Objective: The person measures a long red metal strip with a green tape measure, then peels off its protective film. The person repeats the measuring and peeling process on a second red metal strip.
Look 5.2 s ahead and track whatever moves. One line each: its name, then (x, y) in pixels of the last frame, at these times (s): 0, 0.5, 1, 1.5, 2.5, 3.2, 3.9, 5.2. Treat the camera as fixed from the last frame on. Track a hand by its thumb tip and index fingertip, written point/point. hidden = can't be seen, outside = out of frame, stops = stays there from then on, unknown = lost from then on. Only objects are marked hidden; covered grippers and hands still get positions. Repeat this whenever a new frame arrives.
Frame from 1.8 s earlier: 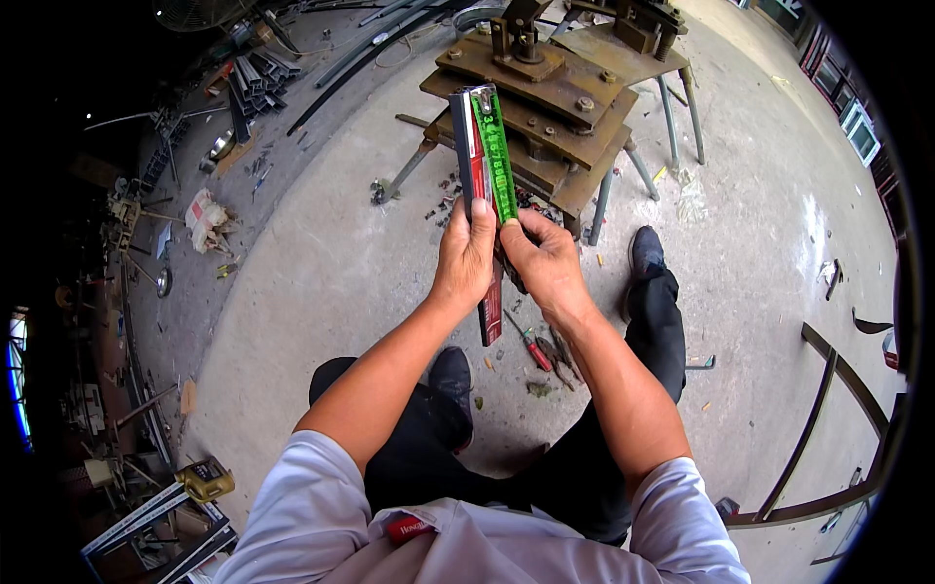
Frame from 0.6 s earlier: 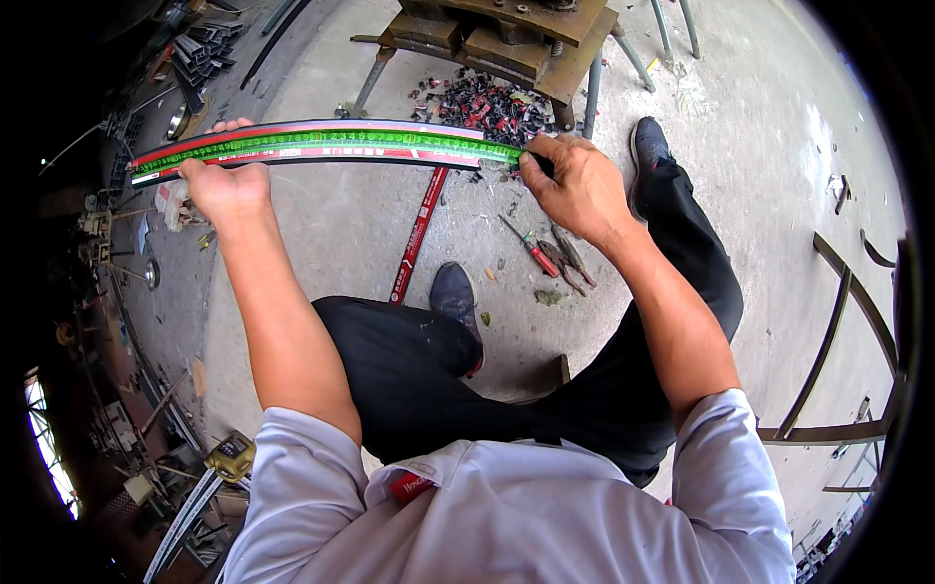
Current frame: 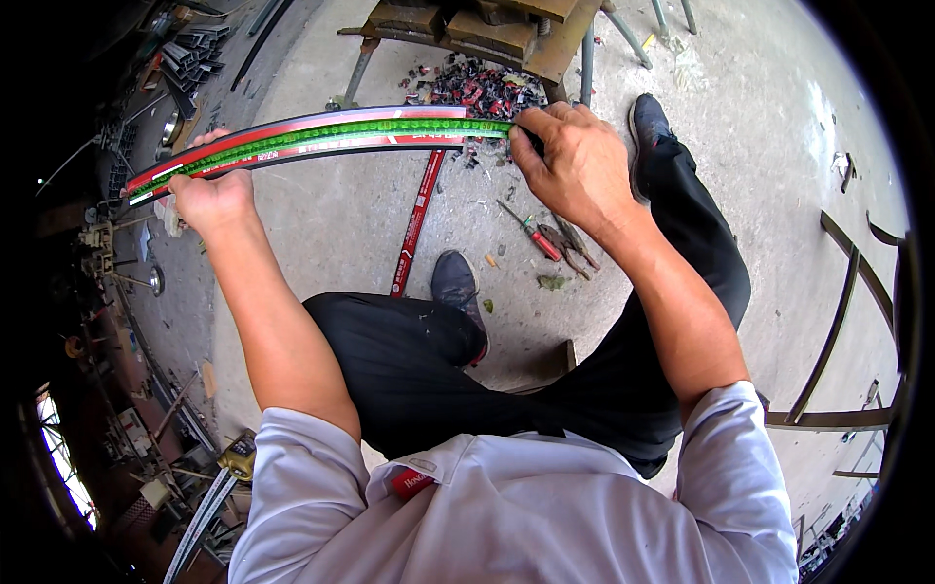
green tape measure with black case: (348, 130) (350, 129) (347, 128) (345, 134) (358, 149) (352, 150) (321, 138) (318, 135)
left hand: (166, 184)/(193, 148) (169, 180)/(188, 151) (168, 189)/(188, 155) (160, 188)/(177, 162) (162, 179)/(183, 152) (169, 176)/(188, 150) (182, 170)/(209, 145) (203, 160)/(228, 130)
right hand: (519, 137)/(527, 131) (519, 130)/(525, 125) (522, 125)/(526, 120) (519, 136)/(528, 129) (527, 162)/(535, 166) stops

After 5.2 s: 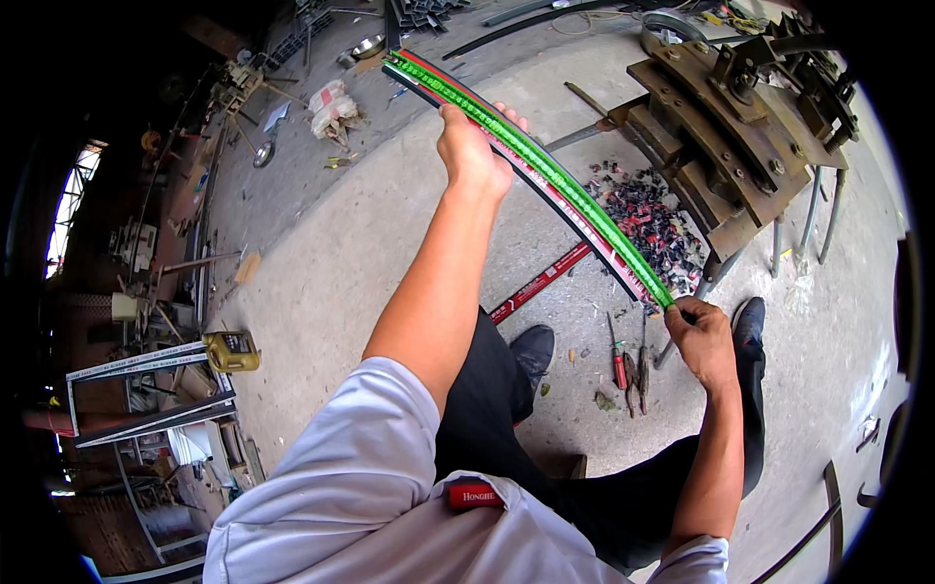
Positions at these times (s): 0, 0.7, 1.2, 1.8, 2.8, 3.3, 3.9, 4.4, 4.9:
long red metal strip: (529, 165) (512, 169) (509, 169) (508, 167) (508, 171) (507, 169) (506, 169) (518, 176) (510, 170)
green tape measure with black case: (555, 175) (566, 195) (570, 201) (571, 204) (577, 212) (576, 213) (577, 214) (560, 194) (571, 208)
left hand: (445, 106)/(482, 103) (424, 102)/(456, 92) (418, 94)/(452, 87) (419, 91)/(446, 86) (425, 86)/(446, 82) (422, 85)/(444, 82) (415, 85)/(445, 82) (428, 96)/(463, 91) (423, 91)/(450, 84)
right hand: (671, 312)/(672, 319) (668, 309)/(665, 309) (670, 307)/(670, 306) (668, 309)/(664, 303) (669, 324)/(662, 327) (667, 325)/(663, 326) (668, 325)/(663, 327) (669, 331)/(666, 342) (666, 327)/(663, 330)

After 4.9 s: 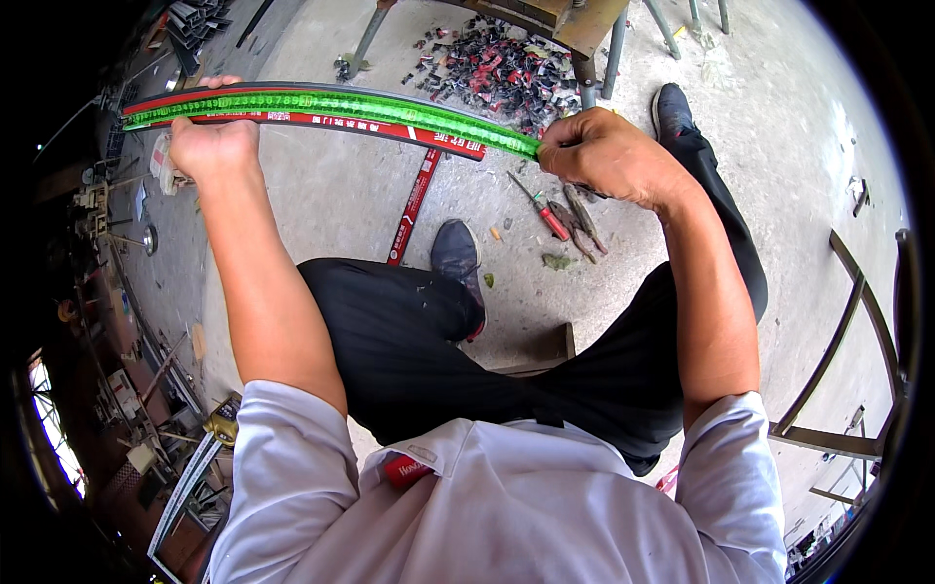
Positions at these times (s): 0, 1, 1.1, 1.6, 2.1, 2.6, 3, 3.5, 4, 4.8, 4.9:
long red metal strip: (304, 111) (306, 112) (306, 113) (302, 112) (302, 112) (303, 113) (271, 123) (271, 90) (382, 68) (422, 86) (423, 86)
green tape measure with black case: (358, 107) (346, 106) (346, 106) (341, 107) (347, 106) (352, 108) (452, 64) (461, 173) (551, 257) (539, 246) (539, 246)
left hand: (180, 115)/(195, 90) (181, 121)/(199, 90) (181, 122)/(198, 92) (177, 122)/(196, 92) (182, 119)/(200, 91) (180, 118)/(197, 91) (162, 139)/(183, 106) (243, 50)/(286, 58) (391, 61)/(391, 81) (449, 90)/(463, 43) (444, 90)/(460, 41)
right hand: (548, 161)/(550, 166) (545, 158)/(548, 166) (545, 159)/(547, 165) (544, 159)/(547, 167) (546, 160)/(547, 167) (542, 158)/(543, 166) (539, 137)/(543, 150) (556, 213)/(562, 198) (548, 246)/(567, 229) (495, 87)/(498, 65) (500, 70)/(500, 47)

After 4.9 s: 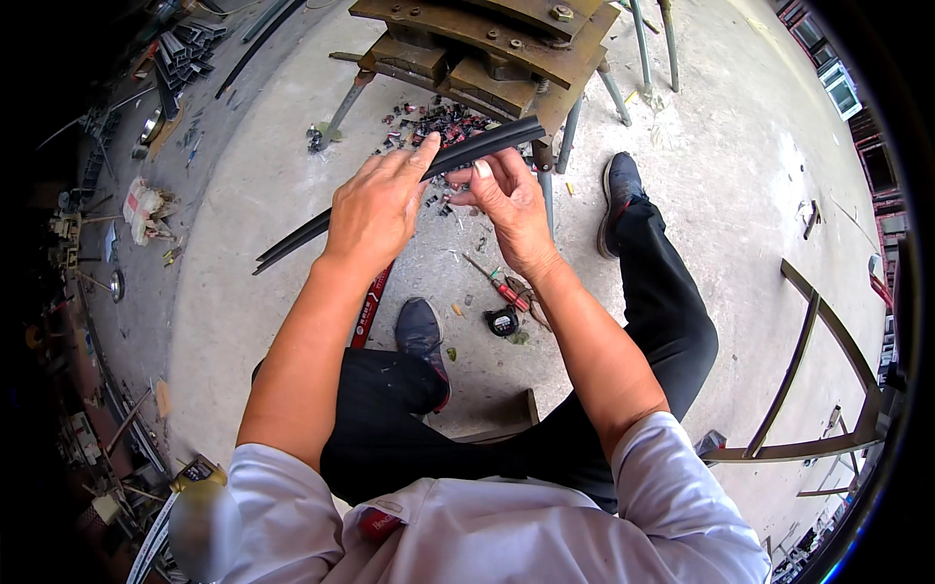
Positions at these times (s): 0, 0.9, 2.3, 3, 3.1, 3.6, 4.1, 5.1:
long red metal strip: (402, 178) (393, 204) (402, 232) (414, 236) (414, 236) (416, 231) (413, 226) (425, 234)
left hand: (421, 182)/(438, 136) (396, 234)/(381, 210) (395, 294)/(382, 276) (408, 303)/(391, 277) (409, 302)/(392, 277) (408, 302)/(391, 277) (398, 288)/(407, 290) (423, 307)/(407, 288)
right hand: (473, 167)/(472, 139) (440, 128)/(452, 148) (445, 125)/(462, 133) (441, 146)/(446, 163) (441, 147)/(448, 166) (439, 147)/(450, 169) (419, 150)/(440, 167) (453, 144)/(451, 169)

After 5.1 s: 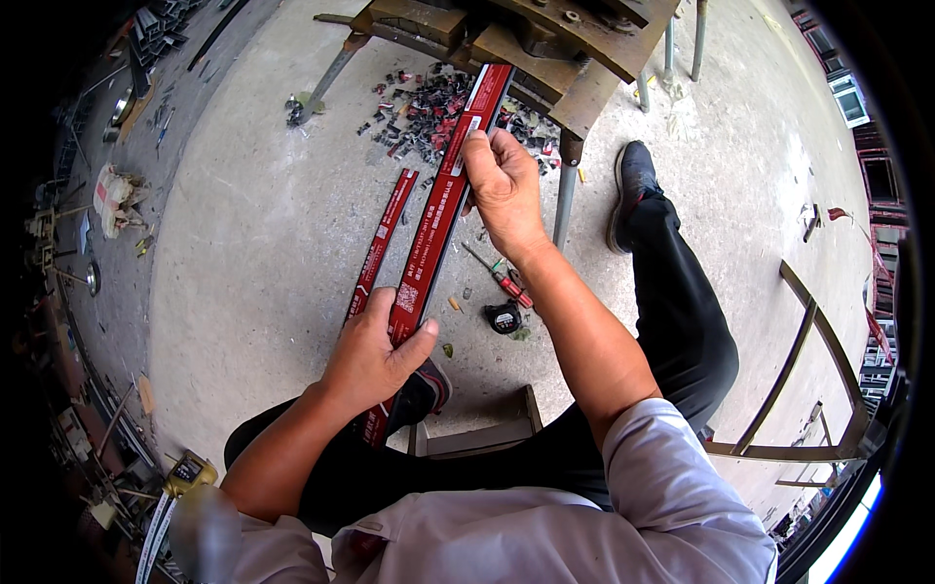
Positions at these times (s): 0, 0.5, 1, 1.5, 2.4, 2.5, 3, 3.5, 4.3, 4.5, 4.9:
long red metal strip: (431, 241) (422, 234) (421, 238) (436, 249) (428, 246) (425, 245) (412, 236) (426, 238) (423, 219) stops
left hand: (428, 326)/(407, 300) (416, 313)/(396, 291) (417, 311)/(395, 295) (447, 326)/(421, 311) (431, 321)/(405, 298) (425, 316)/(399, 293) (410, 302)/(387, 283) (427, 302)/(400, 283) (410, 285)/(385, 260) stops
right hand: (469, 130)/(464, 160) (466, 126)/(458, 157) (464, 120)/(459, 147) (473, 116)/(468, 146) (473, 116)/(462, 141) (472, 115)/(461, 141) (465, 107)/(455, 129) (461, 107)/(450, 126) (454, 112)/(448, 130) stops

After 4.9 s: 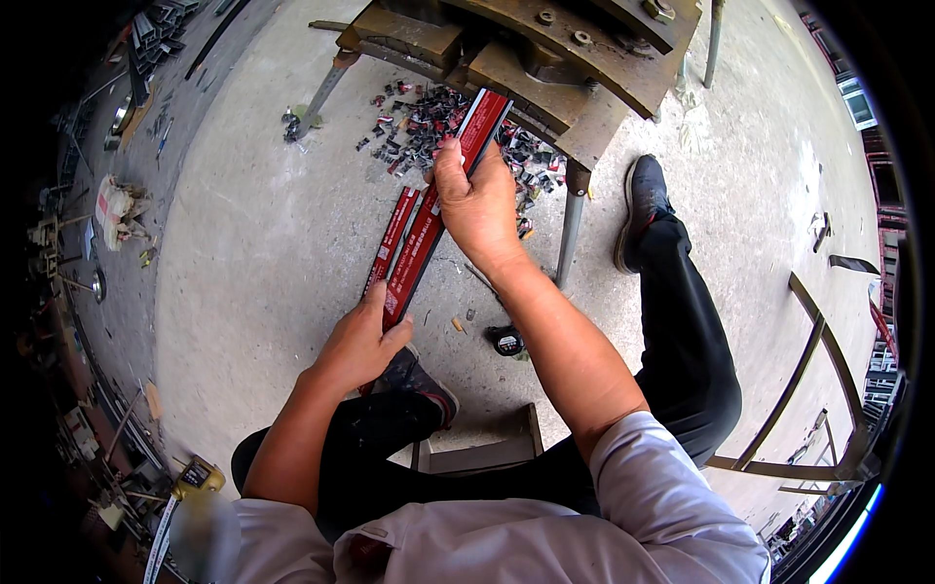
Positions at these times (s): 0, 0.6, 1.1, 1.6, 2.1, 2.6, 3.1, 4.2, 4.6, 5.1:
long red metal strip: (418, 248) (423, 256) (418, 256) (408, 254) (414, 259) (415, 260) (404, 249) (404, 233) stops
left hand: (406, 318)/(387, 295) (419, 334)/(394, 313) (409, 339)/(385, 321) (399, 333)/(373, 315) (405, 341)/(380, 321) (405, 340)/(387, 315) (396, 326)/(380, 308) (394, 307)/(368, 305) (394, 303)/(372, 302) (402, 293)/(375, 287)
right hand: (447, 143)/(449, 155) (448, 143)/(451, 159) (444, 140)/(443, 157) (448, 134)/(439, 153) (451, 135)/(445, 160) (455, 131)/(447, 155) (414, 186)/(418, 203) (401, 232)/(405, 251) (402, 229)/(405, 249) (493, 229)/(488, 243)

